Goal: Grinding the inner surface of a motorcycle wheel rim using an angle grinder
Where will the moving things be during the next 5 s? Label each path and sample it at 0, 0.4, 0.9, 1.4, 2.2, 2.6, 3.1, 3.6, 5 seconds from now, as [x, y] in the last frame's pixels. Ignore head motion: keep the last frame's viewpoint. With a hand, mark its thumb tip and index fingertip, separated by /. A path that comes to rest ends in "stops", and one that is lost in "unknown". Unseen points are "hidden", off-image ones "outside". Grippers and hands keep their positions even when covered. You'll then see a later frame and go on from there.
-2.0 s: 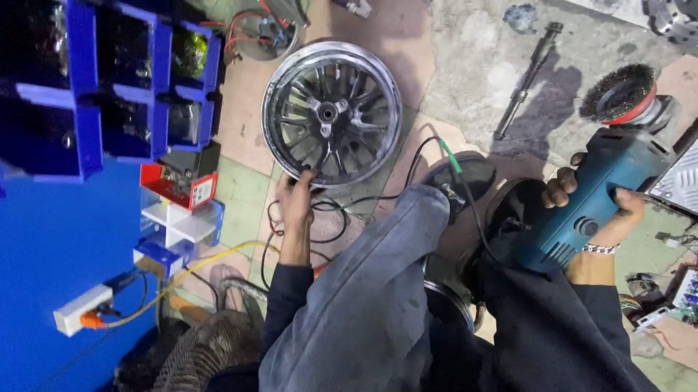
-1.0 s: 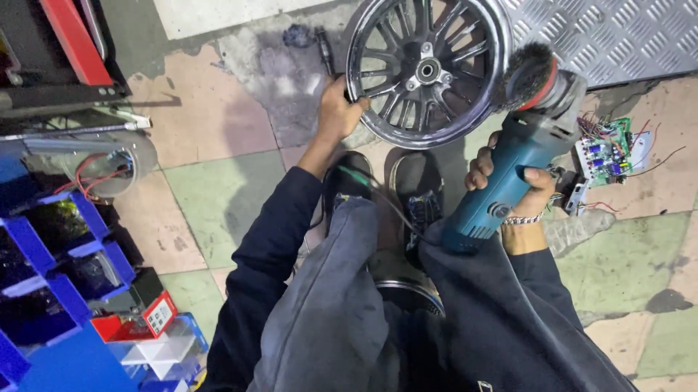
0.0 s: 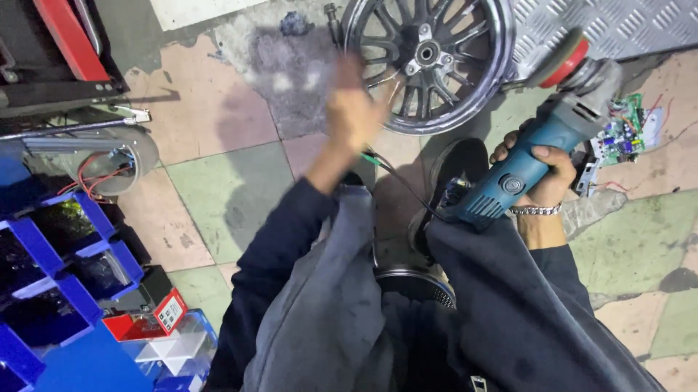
spoked motorcycle wheel rim: [428, 52] [422, 63] [424, 85] [419, 93] stops
teal angle grinder with wire cup brush: [532, 147] [537, 140] [537, 108] [517, 106] [503, 105] [503, 110] [493, 102] [497, 105] [485, 101]
left hand: [397, 80]/[349, 55] [356, 88]/[349, 64] [363, 112]/[356, 97] [399, 126]/[374, 131] [497, 162]/[482, 129] [496, 162]/[485, 138] [492, 150]/[485, 138] [491, 149]/[486, 138] [485, 151]/[480, 126]
right hand: [540, 150]/[526, 127] [525, 154]/[535, 129] [514, 115]/[533, 86] [487, 104]/[512, 83] [480, 115]/[504, 83] [480, 117]/[507, 92] [470, 109]/[494, 84] [473, 114]/[493, 74] [456, 117]/[486, 74]

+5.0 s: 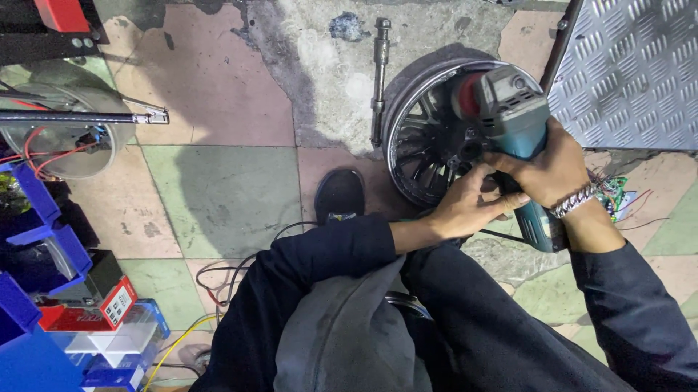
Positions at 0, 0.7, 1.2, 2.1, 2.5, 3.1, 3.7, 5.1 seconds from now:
teal angle grinder with wire cup brush: [523, 154] [521, 155] [515, 152] [502, 152] [495, 151] [513, 146] [519, 155] [536, 169]
left hand: [520, 205]/[508, 174] [511, 199]/[499, 173] [505, 201]/[491, 162] [498, 204]/[483, 166] [493, 204]/[480, 167] [501, 196]/[492, 169] [509, 207]/[492, 172] [524, 214]/[506, 185]
right hand: [491, 162]/[526, 125] [493, 165]/[525, 129] [489, 164]/[522, 123] [475, 165]/[507, 123] [467, 165]/[508, 128] [483, 154]/[524, 118] [490, 163]/[521, 129] [509, 170]/[539, 150]

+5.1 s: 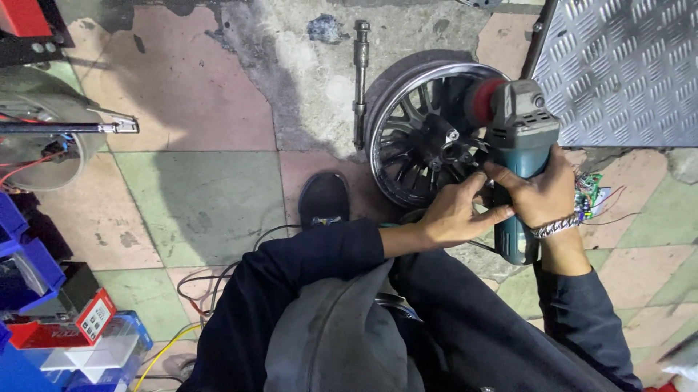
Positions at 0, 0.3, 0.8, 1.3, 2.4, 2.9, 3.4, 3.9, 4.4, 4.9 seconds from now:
teal angle grinder with wire cup brush: [519, 169] [518, 168] [511, 166] [510, 165] [515, 174] [506, 163] stops
left hand: [507, 214]/[490, 185] [507, 214]/[491, 188] [503, 210]/[486, 180] [507, 208]/[487, 185] [502, 214]/[488, 192] [499, 207]/[483, 184] [497, 207]/[486, 174] stops
right hand: [493, 170]/[521, 150] [492, 171]/[522, 149] [486, 170]/[511, 141] [487, 168]/[512, 146] [492, 173]/[514, 157] [477, 169]/[508, 144] [479, 169]/[507, 148] [479, 169]/[506, 145] [476, 169]/[501, 143] [474, 170]/[500, 142]

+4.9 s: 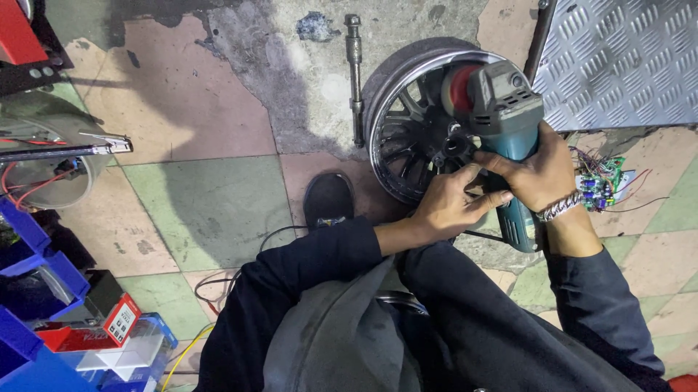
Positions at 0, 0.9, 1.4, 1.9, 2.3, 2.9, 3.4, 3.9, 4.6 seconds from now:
left hand: [504, 199]/[491, 177] [503, 197]/[489, 175] [502, 200]/[492, 171] [507, 200]/[487, 170] [506, 200]/[487, 166] [506, 197]/[485, 158] [502, 195]/[482, 159] [507, 197]/[490, 157] [511, 201]/[491, 160]
right hand: [483, 163]/[511, 131] [483, 159]/[515, 129] [487, 161]/[512, 132] [496, 162]/[510, 142] [495, 162]/[507, 143] [472, 154]/[498, 140] [472, 155]/[495, 137] [478, 153]/[507, 130] [481, 160]/[507, 144]

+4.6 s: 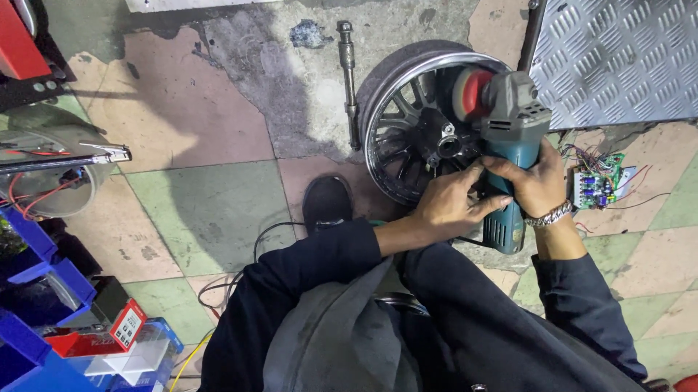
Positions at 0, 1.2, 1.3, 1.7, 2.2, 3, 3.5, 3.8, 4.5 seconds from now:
teal angle grinder with wire cup brush: [510, 159] [504, 153] [503, 153] [503, 152] [505, 154] [493, 146] [485, 143] [486, 143] [502, 143]
left hand: [507, 200]/[488, 160] [504, 197]/[484, 157] [504, 198]/[484, 158] [497, 197]/[478, 159] [503, 195]/[480, 166] [499, 196]/[477, 167] [494, 191]/[476, 164] [493, 191]/[472, 171] [495, 187]/[478, 163]
right hand: [478, 160]/[503, 144] [473, 159]/[497, 140] [473, 157]/[497, 137] [470, 158]/[492, 134] [485, 161]/[500, 136] [469, 161]/[490, 126] [463, 157]/[481, 126] [462, 157]/[482, 125] [464, 147]/[504, 130]

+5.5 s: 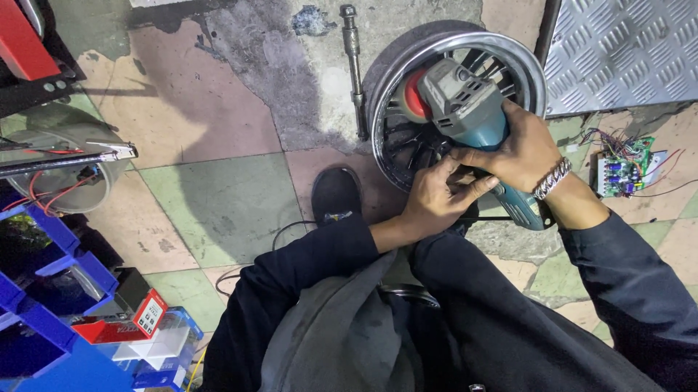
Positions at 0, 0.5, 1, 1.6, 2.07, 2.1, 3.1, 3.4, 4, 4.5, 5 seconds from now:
teal angle grinder with wire cup brush: [486, 139] [490, 131] [506, 136] [506, 134] [509, 139] [506, 137] [476, 138] [472, 144] stops
left hand: [491, 180]/[479, 163] [485, 171]/[475, 161] [500, 192]/[488, 156] [497, 186]/[485, 158] [497, 191]/[485, 155] [497, 190]/[483, 155] [479, 179]/[461, 156] [480, 184]/[455, 162] [475, 186]/[452, 159] [471, 186]/[444, 159] [472, 184]/[449, 162]
right hand: [451, 157]/[487, 125] [454, 143]/[492, 112] [477, 150]/[512, 107] [473, 150]/[515, 107] [473, 154]/[512, 105] [472, 153]/[511, 106] [442, 152]/[475, 115] [440, 163]/[474, 121] [438, 164]/[473, 125] [435, 161]/[471, 122] [437, 156]/[473, 121]

